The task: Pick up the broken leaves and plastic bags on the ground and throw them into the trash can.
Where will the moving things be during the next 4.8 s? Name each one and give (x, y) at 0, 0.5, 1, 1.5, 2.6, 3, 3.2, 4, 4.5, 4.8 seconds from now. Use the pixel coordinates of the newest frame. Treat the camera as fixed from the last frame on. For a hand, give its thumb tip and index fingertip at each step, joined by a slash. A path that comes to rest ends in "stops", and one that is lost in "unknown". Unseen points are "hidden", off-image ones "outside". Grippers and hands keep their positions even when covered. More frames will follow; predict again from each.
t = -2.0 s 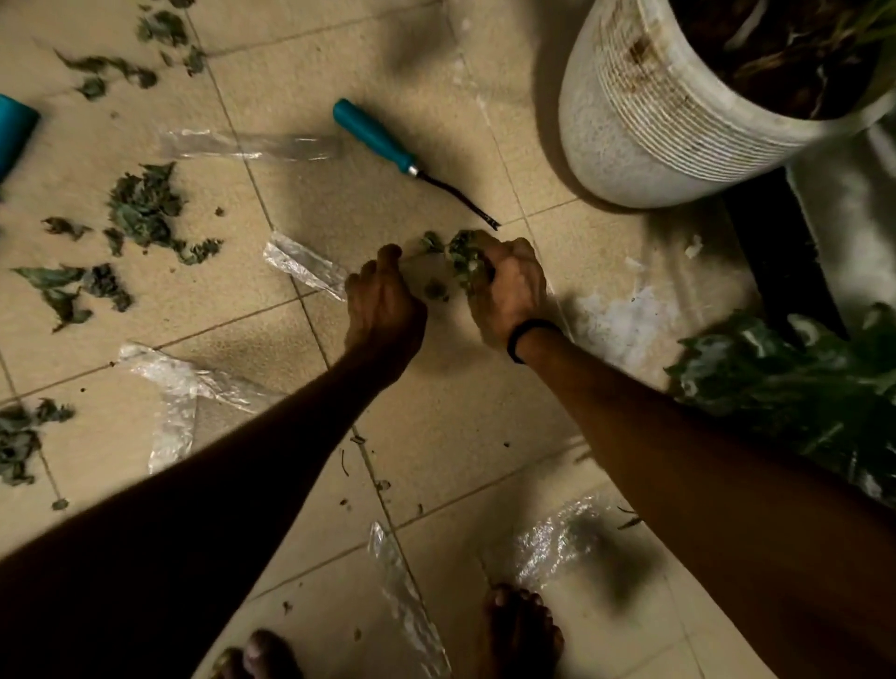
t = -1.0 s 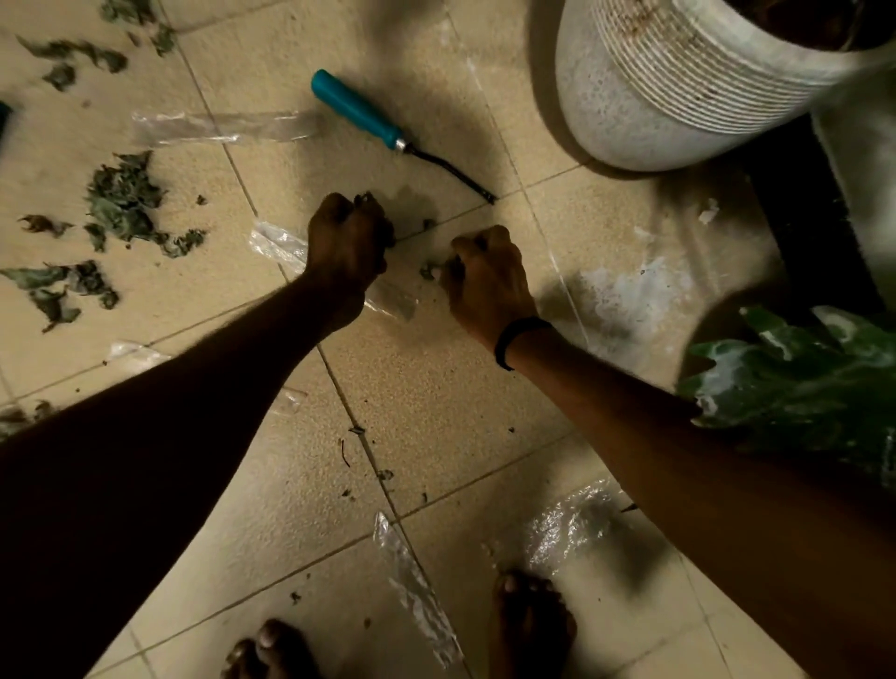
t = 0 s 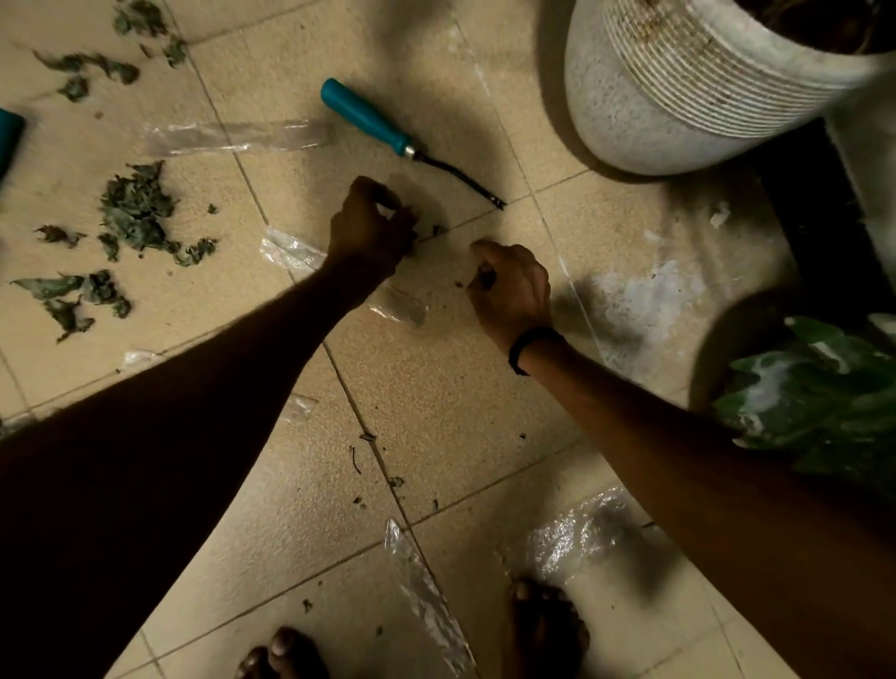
handful of dried green leaves: (483, 279) (476, 331) (469, 382) (461, 441) hidden hidden hidden hidden hidden hidden
left hand: (414, 205)/(401, 204) (449, 244)/(441, 214) (372, 348)/(392, 343) (291, 451)/(306, 488) (334, 482)/(331, 474) (330, 467)/(331, 457) (310, 481)/(308, 477) unknown
right hand: (490, 272)/(475, 256) (461, 287)/(458, 288) (505, 383)/(503, 379) (446, 441)/(441, 436) (401, 499)/(391, 481) (406, 487)/(405, 484) (435, 489)/(435, 502) unknown

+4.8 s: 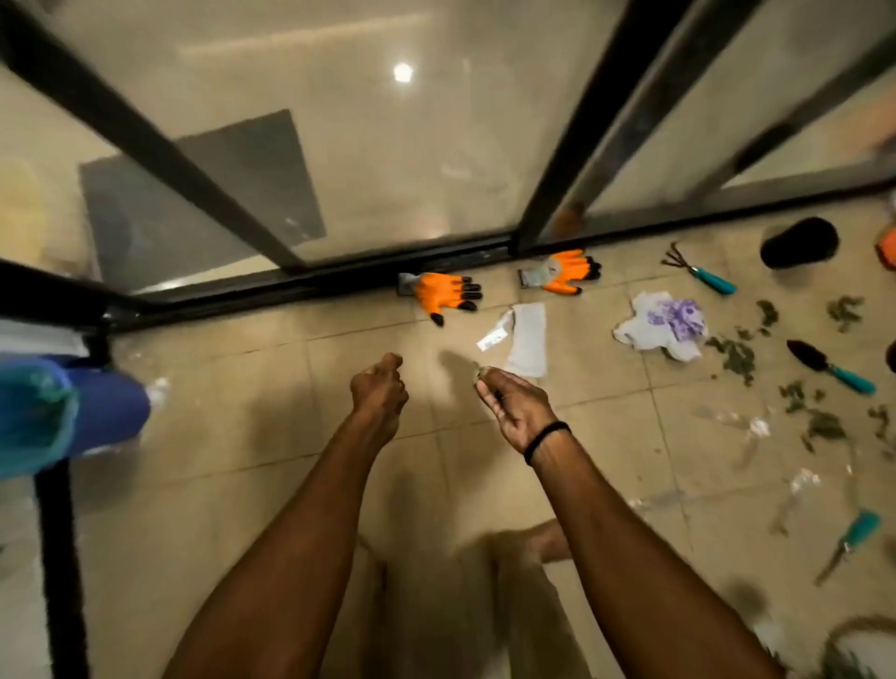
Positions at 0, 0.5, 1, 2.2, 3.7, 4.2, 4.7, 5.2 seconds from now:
handful of dried green leaves: (483, 378) (87, 398) outside hidden hidden hidden hidden hidden
left hand: (385, 366)/(385, 374) (18, 441)/(11, 449) outside (314, 390)/(317, 394) (650, 447)/(656, 435) (650, 452)/(658, 449) (676, 457)/(677, 455) (703, 489)/(701, 486)
right hand: (466, 373)/(466, 372) (87, 401)/(84, 398) outside (378, 413)/(377, 411) (637, 481)/(644, 479) (655, 478)/(650, 475) (682, 516)/(686, 512) (693, 517)/(693, 512)

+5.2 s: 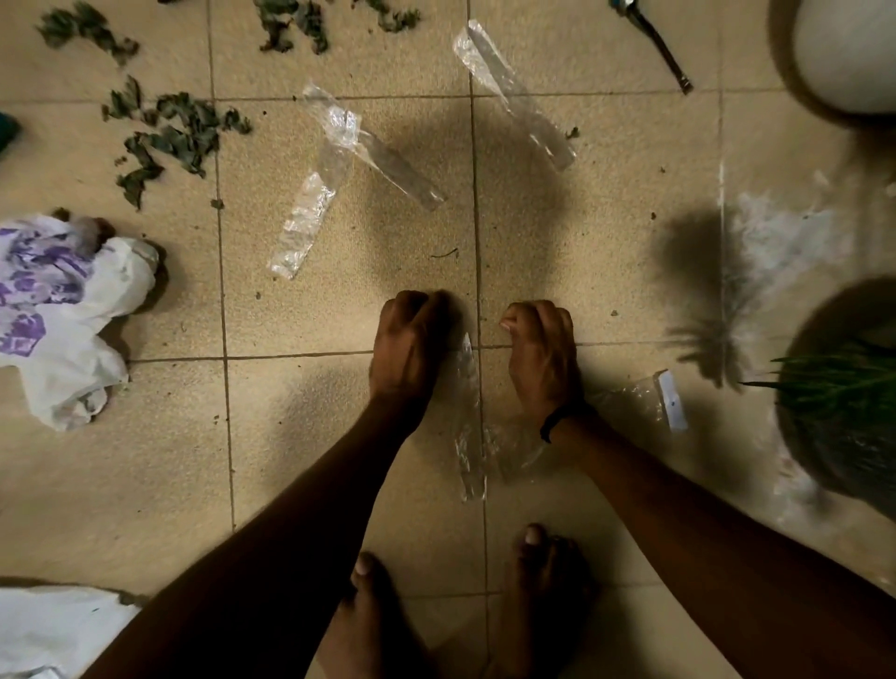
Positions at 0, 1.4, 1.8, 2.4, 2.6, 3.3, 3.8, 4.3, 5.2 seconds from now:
left hand: (453, 312)/(450, 304) (246, 441)/(263, 437) (275, 462)/(284, 466) (275, 432)/(283, 438) (230, 459)/(243, 459) unknown
right hand: (518, 327)/(508, 323) (435, 332)/(439, 334) (430, 319)/(425, 320) (424, 324)/(426, 327) (383, 417)/(385, 429) outside unknown

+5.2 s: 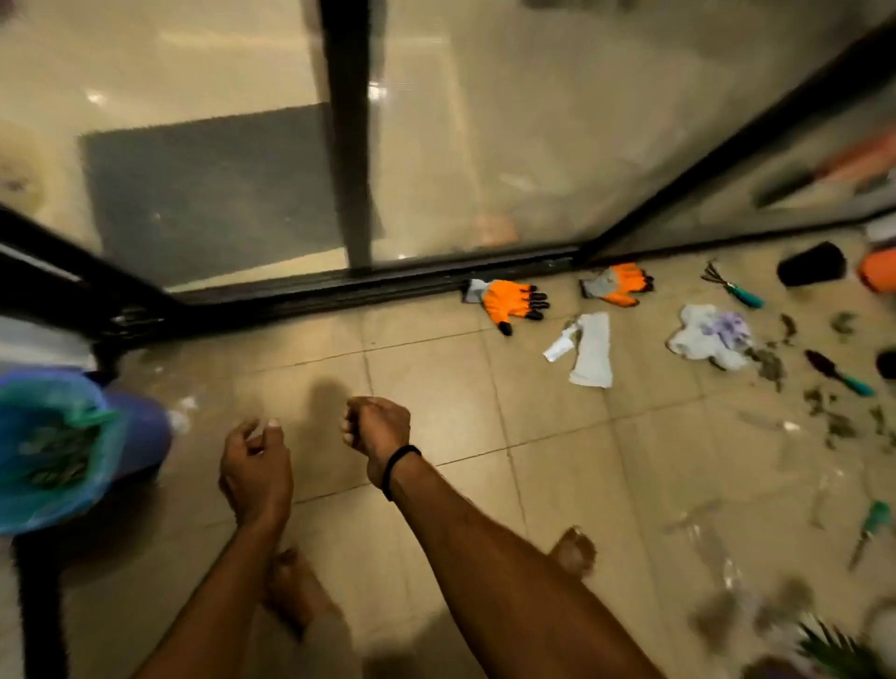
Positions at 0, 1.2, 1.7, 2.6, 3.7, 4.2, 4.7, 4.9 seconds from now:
dense clump of dried green leaves: (840, 426) (840, 426) (840, 426) (840, 426) (857, 440) (852, 438) (847, 436) outside
small cluster of dried green leaves: (815, 400) (815, 400) (815, 400) (815, 400) (821, 405) (827, 408) (833, 412) (874, 408)
left hand: (296, 419)/(284, 418) outside outside (851, 442)/(839, 435) (834, 410)/(834, 407) unknown
right hand: (370, 411)/(366, 409) outside outside (851, 513)/(846, 513) (861, 438)/(864, 438) unknown

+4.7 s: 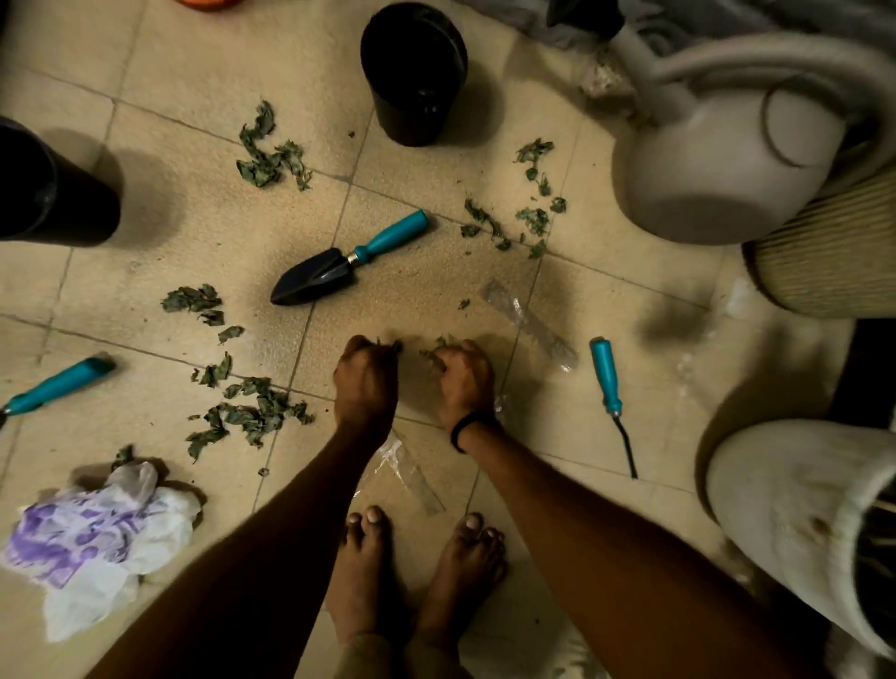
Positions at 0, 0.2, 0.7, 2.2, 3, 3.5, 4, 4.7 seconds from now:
dense clump of dried green leaves: (440, 350) (432, 363) hidden hidden outside hidden hidden hidden
small cluster of dried green leaves: (386, 346) (360, 369) hidden hidden outside hidden hidden hidden
left hand: (399, 348)/(401, 358) (364, 366)/(370, 396) unknown
right hand: (445, 362)/(438, 349) (434, 367)/(428, 374) unknown

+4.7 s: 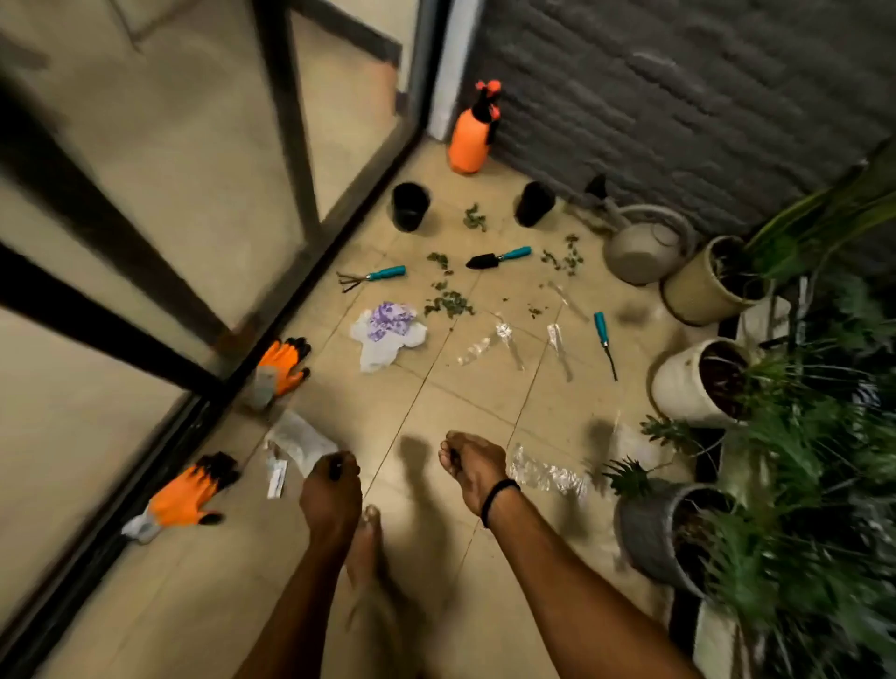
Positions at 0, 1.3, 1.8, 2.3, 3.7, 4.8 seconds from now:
scattered dried green leaf pieces: (571, 255) (571, 255) (571, 255) (571, 255) (574, 242) (573, 275)
small string of dried leaf pieces: (550, 260) (550, 260) (550, 260) (550, 260) (558, 236) (574, 250)
left hand: (352, 449)/(359, 448) (539, 266)/(531, 265) (519, 296)/(515, 287) (520, 293)/(517, 295) (561, 232)/(557, 233) (581, 250)/(578, 250)
right hand: (450, 439)/(449, 438) (572, 288)/(574, 289) (536, 324)/(529, 313) (564, 281)/(563, 280) (571, 251)/(572, 248) (570, 281)/(569, 276)

